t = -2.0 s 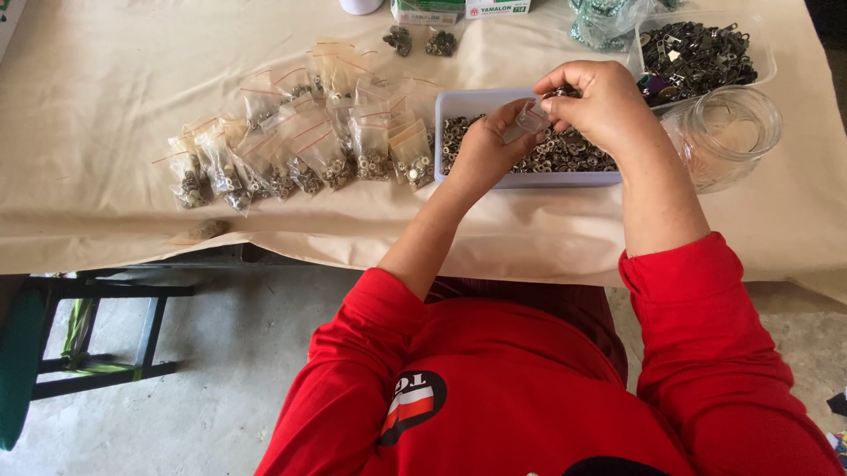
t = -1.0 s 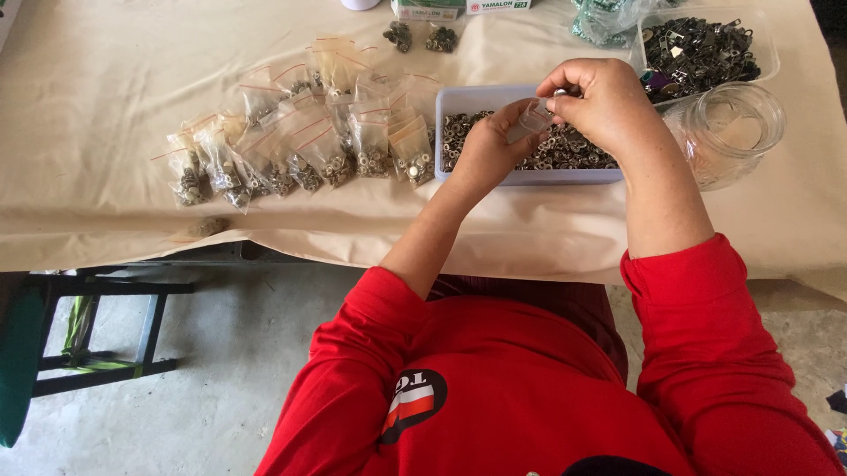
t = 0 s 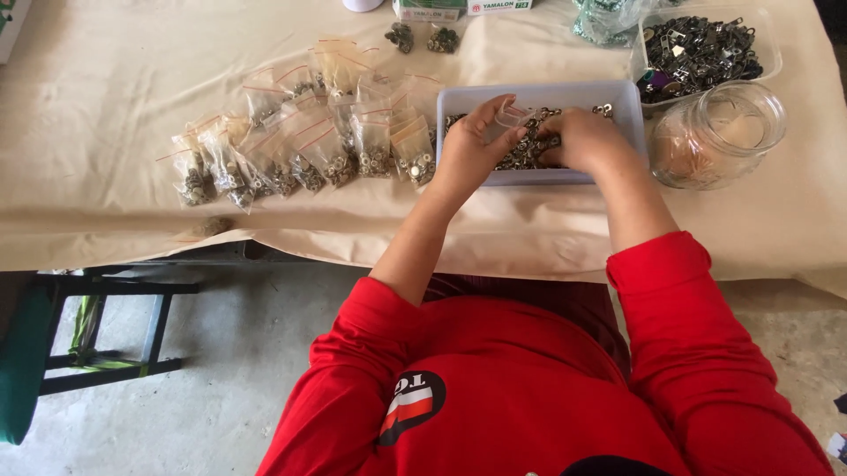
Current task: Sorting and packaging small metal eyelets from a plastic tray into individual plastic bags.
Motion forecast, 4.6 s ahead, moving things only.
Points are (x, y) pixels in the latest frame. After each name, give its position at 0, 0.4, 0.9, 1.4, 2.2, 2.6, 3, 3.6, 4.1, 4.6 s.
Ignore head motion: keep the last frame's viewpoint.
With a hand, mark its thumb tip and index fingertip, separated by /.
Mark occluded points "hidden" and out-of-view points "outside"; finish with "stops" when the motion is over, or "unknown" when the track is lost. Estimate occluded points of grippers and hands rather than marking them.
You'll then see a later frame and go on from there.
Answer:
left hand: (522, 131)/(513, 99) (511, 129)/(502, 97) (524, 137)/(515, 105) (528, 141)/(518, 104) (527, 140)/(519, 105) (535, 143)/(529, 111) (531, 141)/(524, 110) (530, 141)/(529, 111) (529, 142)/(522, 110) (524, 141)/(518, 112)
right hand: (537, 154)/(538, 135) (575, 104)/(578, 93) (576, 88)/(572, 83) (543, 102)/(531, 94) (571, 90)/(570, 83) (535, 103)/(524, 99) (568, 96)/(565, 67) (531, 106)/(519, 91) (558, 88)/(560, 76) (570, 88)/(559, 74)

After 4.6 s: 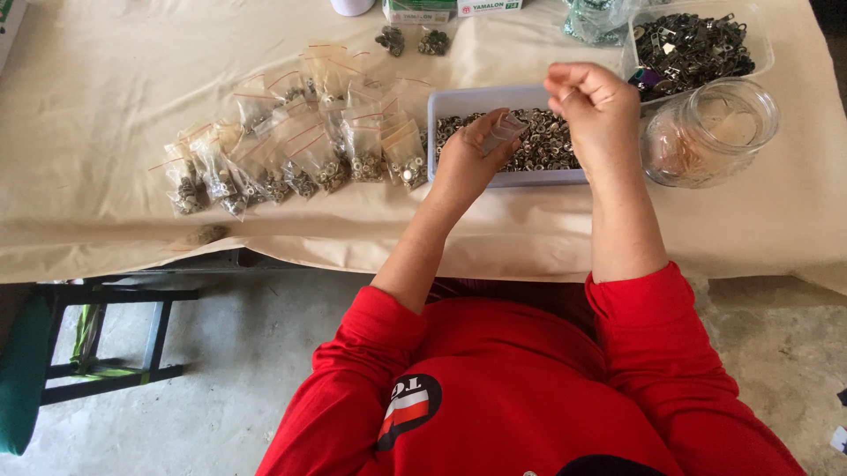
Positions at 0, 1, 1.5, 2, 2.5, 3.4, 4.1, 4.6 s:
right hand: (560, 88)/(548, 75) (551, 113)/(550, 108) (519, 122)/(509, 107) (521, 120)/(510, 110) (527, 112)/(506, 107) (552, 111)/(553, 108) (530, 106)/(531, 105) (524, 105)/(522, 104)

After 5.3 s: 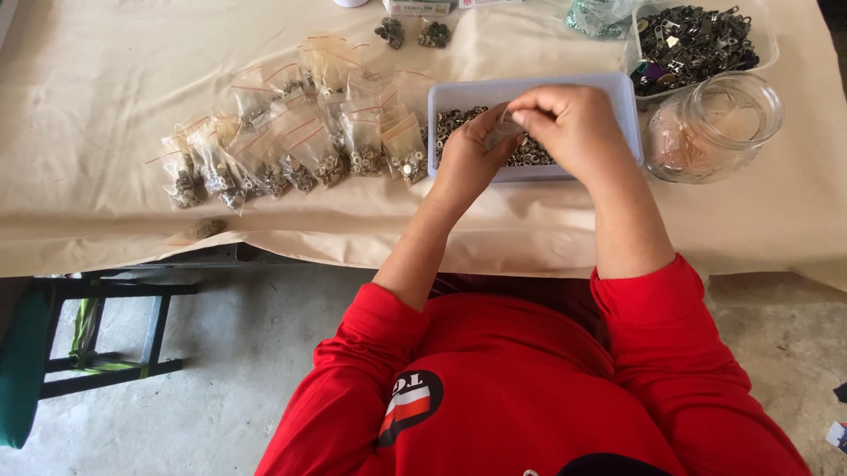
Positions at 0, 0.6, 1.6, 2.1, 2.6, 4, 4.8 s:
left hand: (518, 138)/(520, 108) (515, 134)/(510, 102) (519, 137)/(515, 107) (519, 137)/(522, 107) (521, 136)/(523, 105) (510, 132)/(500, 102) (517, 138)/(512, 105)
right hand: (518, 115)/(508, 108) (534, 102)/(523, 93) (555, 100)/(548, 94) (528, 107)/(517, 101) (528, 112)/(519, 100) (519, 151)/(517, 147) (555, 97)/(553, 98)

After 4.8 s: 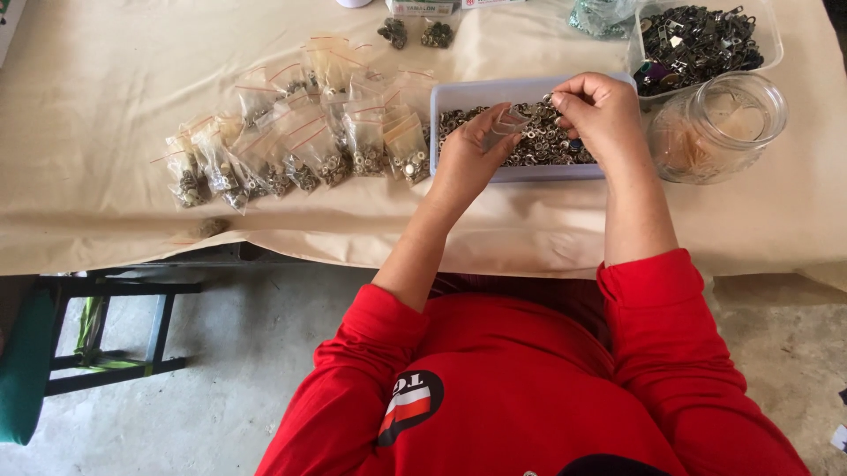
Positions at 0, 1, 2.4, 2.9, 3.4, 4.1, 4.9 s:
small clear zip bag with eyelets: (503, 124) (506, 124) (502, 123) (509, 128) (508, 128) (489, 112) (513, 121)
left hand: (518, 138)/(512, 106) (517, 140)/(515, 106) (518, 132)/(509, 100) (522, 141)/(519, 107) (523, 140)/(525, 108) (504, 118)/(493, 86) (528, 135)/(527, 101)
right hand: (555, 97)/(554, 98) (522, 108)/(520, 109) (549, 151)/(546, 148) (542, 107)/(539, 105) (528, 112)/(519, 101) (538, 165)/(543, 133) (534, 104)/(528, 97)

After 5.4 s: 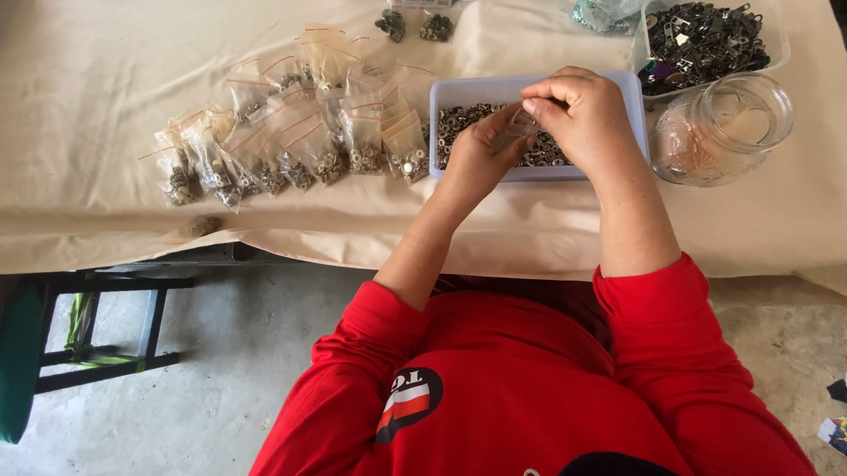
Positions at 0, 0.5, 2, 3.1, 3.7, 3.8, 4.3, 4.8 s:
small clear zip bag with eyelets: (516, 127) (514, 127) (524, 146) (368, 151) stops
left hand: (533, 139)/(532, 105) (526, 141)/(528, 106) (505, 128)/(526, 92) (365, 171)/(372, 162) (366, 174)/(308, 139) (372, 180)/(310, 137) (372, 186)/(316, 127) (372, 187)/(314, 134)
right hand: (530, 104)/(523, 95) (530, 111)/(522, 103) (534, 127)/(546, 120) (570, 242)/(567, 228) (584, 249)/(579, 236) (583, 249)/(579, 239) (610, 249)/(610, 236) (765, 128)/(736, 119)

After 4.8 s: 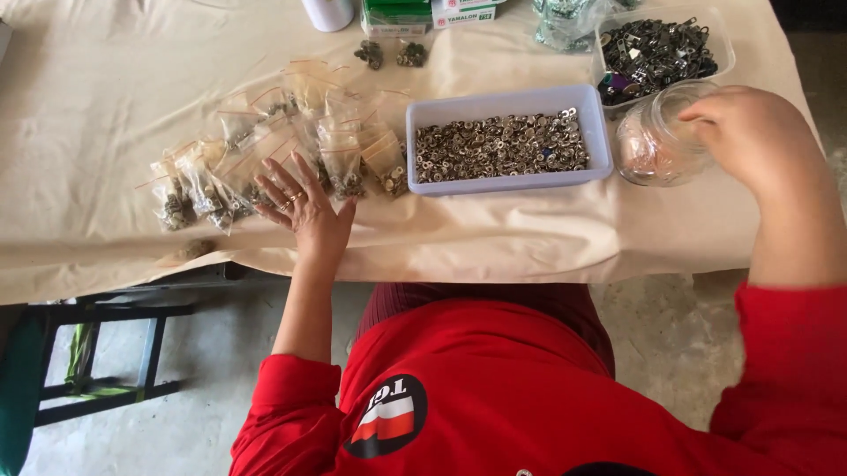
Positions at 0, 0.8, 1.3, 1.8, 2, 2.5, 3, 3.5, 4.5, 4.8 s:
small empty clear zip bag: hidden (704, 120) (519, 177) (506, 196) (499, 203) (503, 214) (502, 221) (495, 253) (462, 113) (469, 119)
left hand: (352, 202)/(293, 154) (423, 196)/(365, 138) (524, 200)/(524, 150) (500, 193)/(500, 188) (500, 202)/(502, 198) (500, 216)/(506, 208) (498, 223)/(510, 213) (499, 261)/(518, 241) (478, 125)/(464, 93) (482, 131)/(468, 99)
right hand: (708, 125)/(683, 118) (718, 108)/(716, 100) (545, 175)/(547, 167) (512, 203)/(513, 185) (506, 204)/(501, 190) (508, 221)/(507, 205) (506, 221)/(505, 221) (502, 262)/(520, 273) (542, 146)/(546, 148) (550, 142)/(558, 136)

